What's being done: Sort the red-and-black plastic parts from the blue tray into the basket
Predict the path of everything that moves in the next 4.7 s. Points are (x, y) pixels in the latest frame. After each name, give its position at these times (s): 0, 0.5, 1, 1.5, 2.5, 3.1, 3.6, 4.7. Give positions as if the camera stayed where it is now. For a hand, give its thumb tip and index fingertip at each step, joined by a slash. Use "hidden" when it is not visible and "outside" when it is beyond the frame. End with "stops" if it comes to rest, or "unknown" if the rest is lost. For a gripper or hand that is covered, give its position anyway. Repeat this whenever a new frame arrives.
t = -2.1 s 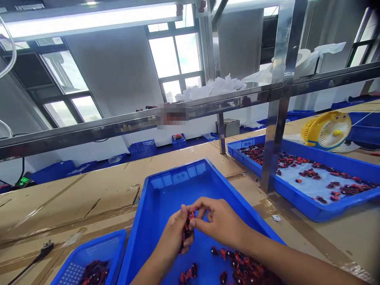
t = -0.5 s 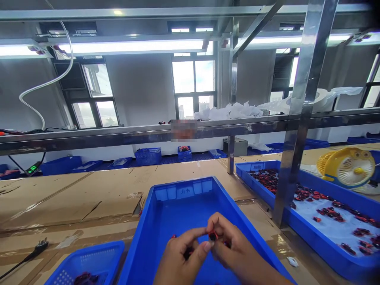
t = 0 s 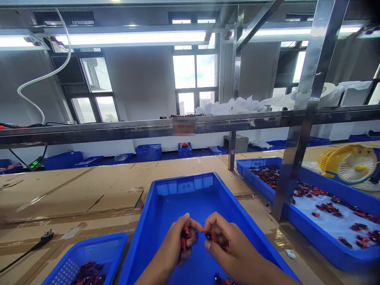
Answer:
handful of red-and-black plastic parts: (185, 238) (189, 236) (199, 246) (188, 235) (190, 240) (184, 249) (198, 249) (192, 258)
bunch of red-and-black plastic parts: (216, 241) (227, 239) (228, 240) (228, 242) (227, 240) (218, 229) (216, 242) (205, 263)
left hand: (191, 215)/(201, 229) (209, 236)/(201, 209) (200, 241)/(207, 211) (197, 236)/(197, 205) (205, 237)/(197, 203) (177, 208)/(197, 221) (187, 216)/(204, 225) (181, 214)/(203, 229)
right hand: (207, 243)/(206, 236) (218, 234)/(214, 228) (205, 264)/(202, 246) (216, 245)/(218, 239) (205, 241)/(202, 232) (203, 229)/(202, 231) (207, 247)/(200, 246) (190, 271)/(189, 262)

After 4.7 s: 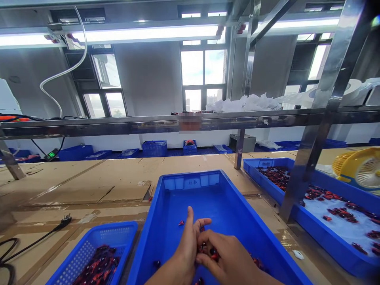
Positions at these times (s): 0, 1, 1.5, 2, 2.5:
handful of red-and-black plastic parts: (201, 249) (197, 233) (198, 243) (198, 211) (197, 221)
bunch of red-and-black plastic parts: (214, 253) (225, 256) (216, 245) (233, 224) (227, 230)
left hand: (190, 207)/(211, 223) (186, 202)/(204, 216) (194, 212)/(206, 215) (197, 201)/(199, 203) (191, 204)/(200, 225)
right hand: (200, 260)/(198, 252) (206, 226)/(204, 246) (200, 245)/(198, 245) (223, 199)/(217, 211) (218, 210)/(214, 220)

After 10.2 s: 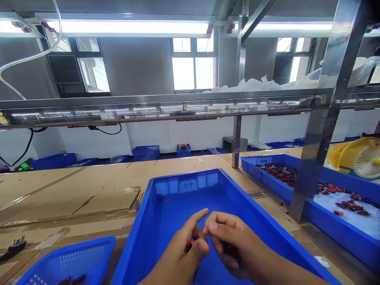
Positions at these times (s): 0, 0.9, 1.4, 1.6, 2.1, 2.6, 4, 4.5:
handful of red-and-black plastic parts: (191, 245) (186, 256) (187, 262) (186, 276) (193, 269) (196, 278) (184, 253) (189, 256)
bunch of red-and-black plastic parts: (229, 248) (221, 240) (224, 268) outside outside outside (228, 254) hidden
left hand: (207, 239)/(209, 213) (171, 205)/(205, 216) (168, 217)/(210, 225) (165, 227)/(216, 233) (173, 224)/(220, 243) (172, 224)/(214, 230) (182, 205)/(202, 228) (186, 208)/(208, 229)
right hand: (209, 221)/(206, 235) (207, 240)/(204, 238) outside/(197, 267) outside/(190, 277) outside outside/(191, 281) (204, 232)/(215, 246) outside/(192, 256)

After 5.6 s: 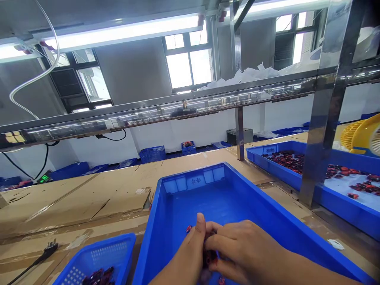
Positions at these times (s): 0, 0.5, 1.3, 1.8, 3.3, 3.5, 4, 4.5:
handful of red-and-black plastic parts: (209, 256) hidden hidden (193, 246) (206, 225) (206, 226) (202, 226) (199, 229)
bunch of red-and-black plastic parts: hidden (219, 255) (220, 249) (243, 216) hidden (236, 240) (234, 235) (232, 231)
left hand: (203, 211)/(229, 239) (197, 204)/(223, 227) (199, 211)/(226, 240) (187, 203)/(208, 220) (211, 215)/(210, 209) (209, 215)/(207, 205) (214, 225)/(212, 212) (214, 228)/(205, 221)
right hand: (211, 267)/(206, 256) (217, 261)/(213, 259) (216, 255)/(215, 252) (229, 196)/(229, 206) (212, 246)/(223, 236) (214, 247)/(216, 234) (216, 242)/(221, 242) (213, 243)/(213, 244)

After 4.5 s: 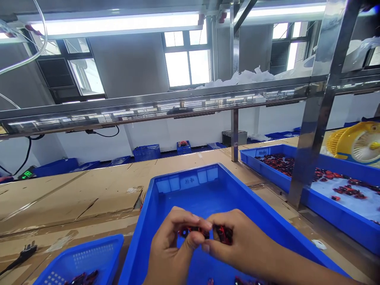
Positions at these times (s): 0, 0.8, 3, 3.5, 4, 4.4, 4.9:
handful of red-and-black plastic parts: (190, 232) (187, 220) hidden hidden hidden hidden hidden
bunch of red-and-black plastic parts: (223, 234) (224, 216) hidden hidden hidden hidden hidden
handful of red-and-black plastic parts: hidden hidden hidden hidden (228, 243) (212, 247) (218, 262)
left hand: (205, 231)/(196, 224) (191, 212)/(190, 210) outside unknown
right hand: (204, 246)/(204, 247) (207, 217)/(205, 225) unknown

